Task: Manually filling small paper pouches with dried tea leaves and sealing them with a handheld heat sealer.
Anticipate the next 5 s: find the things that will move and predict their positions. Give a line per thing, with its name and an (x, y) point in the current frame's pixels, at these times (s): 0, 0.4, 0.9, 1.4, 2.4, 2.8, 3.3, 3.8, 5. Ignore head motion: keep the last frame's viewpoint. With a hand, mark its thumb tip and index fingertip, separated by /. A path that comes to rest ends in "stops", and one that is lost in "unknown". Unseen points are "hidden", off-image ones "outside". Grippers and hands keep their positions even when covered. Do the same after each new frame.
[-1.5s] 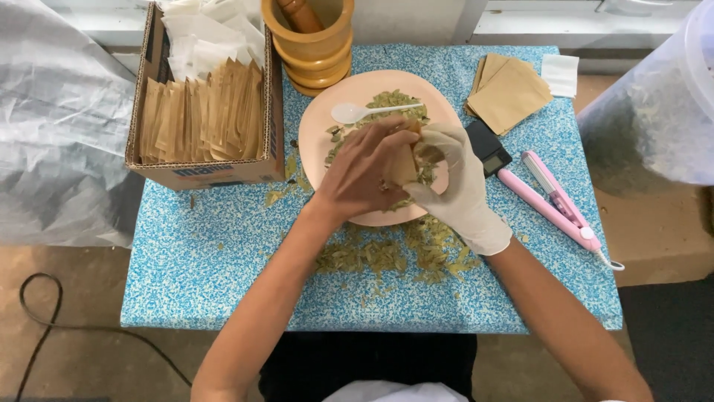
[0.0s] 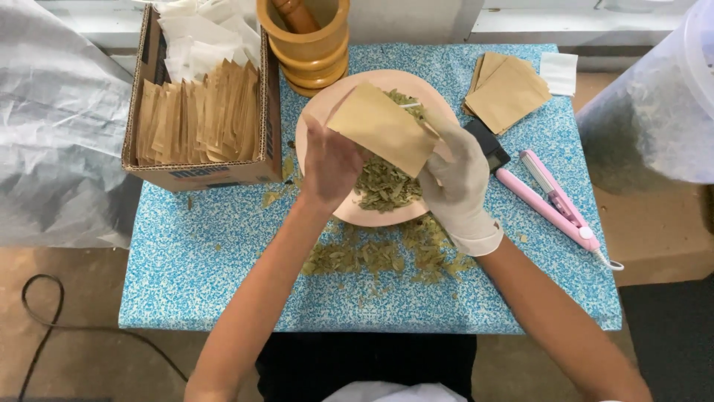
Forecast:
brown paper pouch: (383, 127) (343, 133) (355, 128) (365, 144) (354, 147) (380, 147) (392, 123) (395, 132) (402, 144)
left hand: (307, 112)/(363, 88) (355, 125)/(378, 110) (370, 122)/(399, 114) (329, 108)/(363, 92) (297, 130)/(352, 95) (347, 117)/(381, 101) (363, 123)/(388, 125) (363, 123)/(391, 125) (406, 154)/(412, 121)
right hand: (430, 148)/(426, 148) (358, 206)/(374, 171) (365, 197)/(372, 137) (365, 199)/(402, 119) (351, 223)/(372, 143) (363, 212)/(376, 136) (372, 189)/(391, 137) (388, 173)/(403, 130) (402, 166)/(421, 117)

